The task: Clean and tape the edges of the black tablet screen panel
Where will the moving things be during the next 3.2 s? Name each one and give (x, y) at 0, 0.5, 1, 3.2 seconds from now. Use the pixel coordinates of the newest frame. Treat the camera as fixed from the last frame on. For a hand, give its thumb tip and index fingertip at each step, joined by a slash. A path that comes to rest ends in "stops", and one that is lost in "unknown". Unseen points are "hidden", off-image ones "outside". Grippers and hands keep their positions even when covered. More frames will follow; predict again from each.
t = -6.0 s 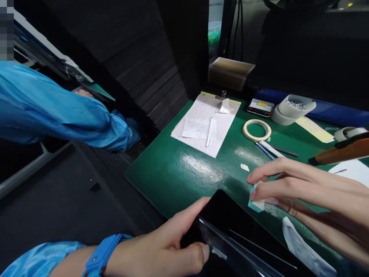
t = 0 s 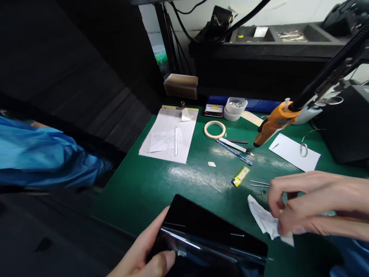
black tablet screen panel: hidden hidden (209, 247) (190, 250)
small teal and white block: (287, 237) (227, 211) (227, 211) hidden
white cleaning cloth: (264, 218) (265, 221) (282, 241) (196, 217)
right hand: (283, 218)/(278, 242) (254, 222)/(255, 214) (281, 229)/(281, 233) (182, 223)/(188, 225)

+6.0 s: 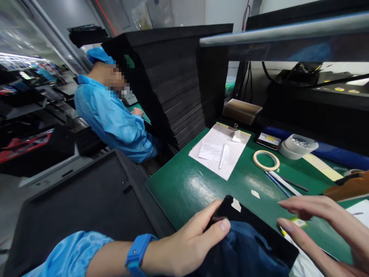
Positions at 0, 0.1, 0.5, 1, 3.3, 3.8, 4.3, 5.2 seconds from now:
black tablet screen panel: (249, 242) (246, 245) (246, 248) (238, 238) hidden hidden hidden (244, 258)
small piece of masking tape: (236, 205) (236, 205) (239, 214) (239, 216) hidden hidden (247, 250) (260, 196)
left hand: (237, 215)/(239, 192) (239, 218)/(241, 197) (242, 226)/(240, 207) (245, 225)/(245, 225) unknown

